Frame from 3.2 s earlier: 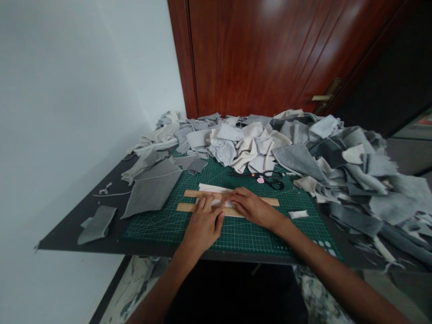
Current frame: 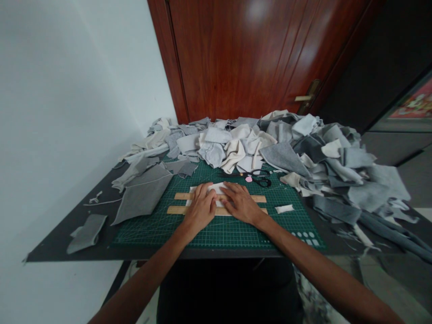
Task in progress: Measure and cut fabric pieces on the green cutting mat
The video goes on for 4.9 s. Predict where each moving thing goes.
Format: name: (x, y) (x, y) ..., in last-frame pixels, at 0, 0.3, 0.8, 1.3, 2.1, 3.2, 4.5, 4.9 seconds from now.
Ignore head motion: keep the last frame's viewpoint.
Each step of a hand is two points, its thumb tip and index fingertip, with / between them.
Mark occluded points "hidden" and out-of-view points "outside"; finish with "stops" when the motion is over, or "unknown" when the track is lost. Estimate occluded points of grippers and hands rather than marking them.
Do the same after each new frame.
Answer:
left hand: (212, 200)/(216, 200) (212, 200)/(216, 199) (213, 200)/(219, 189) (215, 200)/(216, 184) (216, 200)/(218, 184) (218, 200)/(224, 187) (215, 198)/(222, 184) (216, 197)/(221, 184)

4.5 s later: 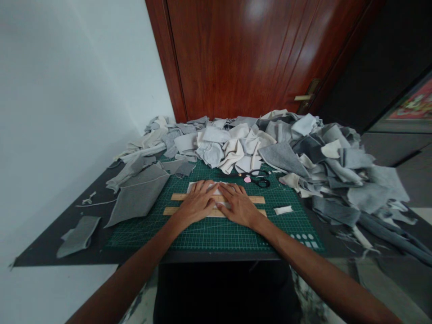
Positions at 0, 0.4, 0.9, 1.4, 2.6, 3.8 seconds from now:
right hand: (217, 205)/(216, 187) (220, 202)/(217, 187) (223, 199)/(219, 189) (244, 179)/(239, 179) (262, 183)/(253, 175) (223, 220)/(218, 211)

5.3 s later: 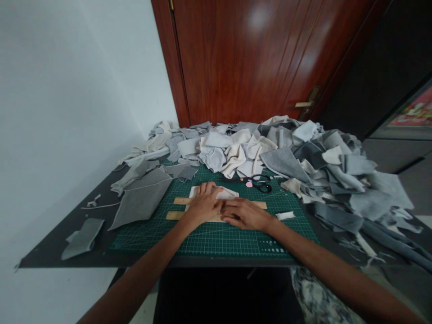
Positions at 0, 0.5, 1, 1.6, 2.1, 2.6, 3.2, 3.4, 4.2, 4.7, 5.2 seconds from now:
wooden ruler: (220, 202) (220, 203) (220, 203) (221, 193) (221, 189) stops
black scissors: (256, 183) (256, 183) (256, 183) (256, 183) (256, 183) (256, 183) (256, 183) (256, 183) (254, 179) (256, 178) (280, 182)
right hand: (224, 221)/(224, 220) (239, 208)/(237, 202) (240, 209)/(239, 206) (239, 198)/(239, 195) (238, 193)/(238, 192) (239, 190)/(237, 189) (239, 190)/(238, 189) (239, 189)/(237, 188) (264, 181)/(258, 178) (270, 185)/(261, 181) (297, 190)/(301, 199)

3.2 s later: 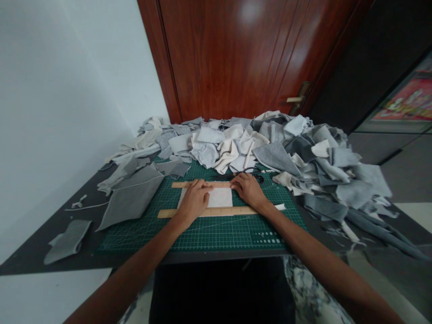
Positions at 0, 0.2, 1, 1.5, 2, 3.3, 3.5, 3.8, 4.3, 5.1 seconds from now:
black scissors: (250, 172) (250, 172) (245, 174) (248, 173) (270, 176) (252, 186) stops
left hand: (205, 192)/(215, 190) (205, 192)/(214, 189) (207, 194)/(213, 190) (208, 198)/(213, 190) (213, 199)/(213, 190) stops
right hand: (232, 185)/(231, 184) (232, 185)/(230, 184) (257, 176)/(251, 173) (262, 179)/(253, 176) (287, 183)/(291, 192) (270, 186)/(277, 197) (273, 187)/(274, 198) (275, 190)/(273, 199) (274, 190)/(271, 200) (275, 194)/(271, 201)

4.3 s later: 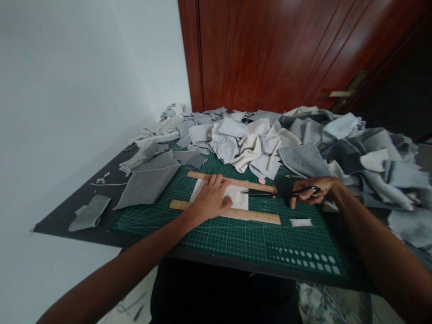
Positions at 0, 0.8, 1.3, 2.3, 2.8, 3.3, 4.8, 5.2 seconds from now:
right hand: (301, 200)/(293, 210) (300, 204)/(292, 211) (305, 199)/(294, 210) (295, 203)/(288, 211) (294, 203)/(288, 211) (291, 204)/(287, 212) stops

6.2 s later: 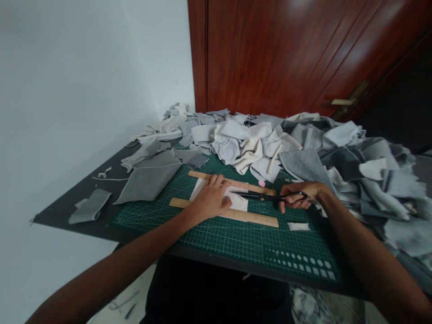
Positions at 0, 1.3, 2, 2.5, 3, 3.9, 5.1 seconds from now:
right hand: (287, 203)/(284, 214) (287, 204)/(279, 212) (286, 205)/(279, 213) (286, 204)/(280, 213) (285, 204)/(280, 213) (291, 207)/(282, 213) (280, 206)/(275, 211)

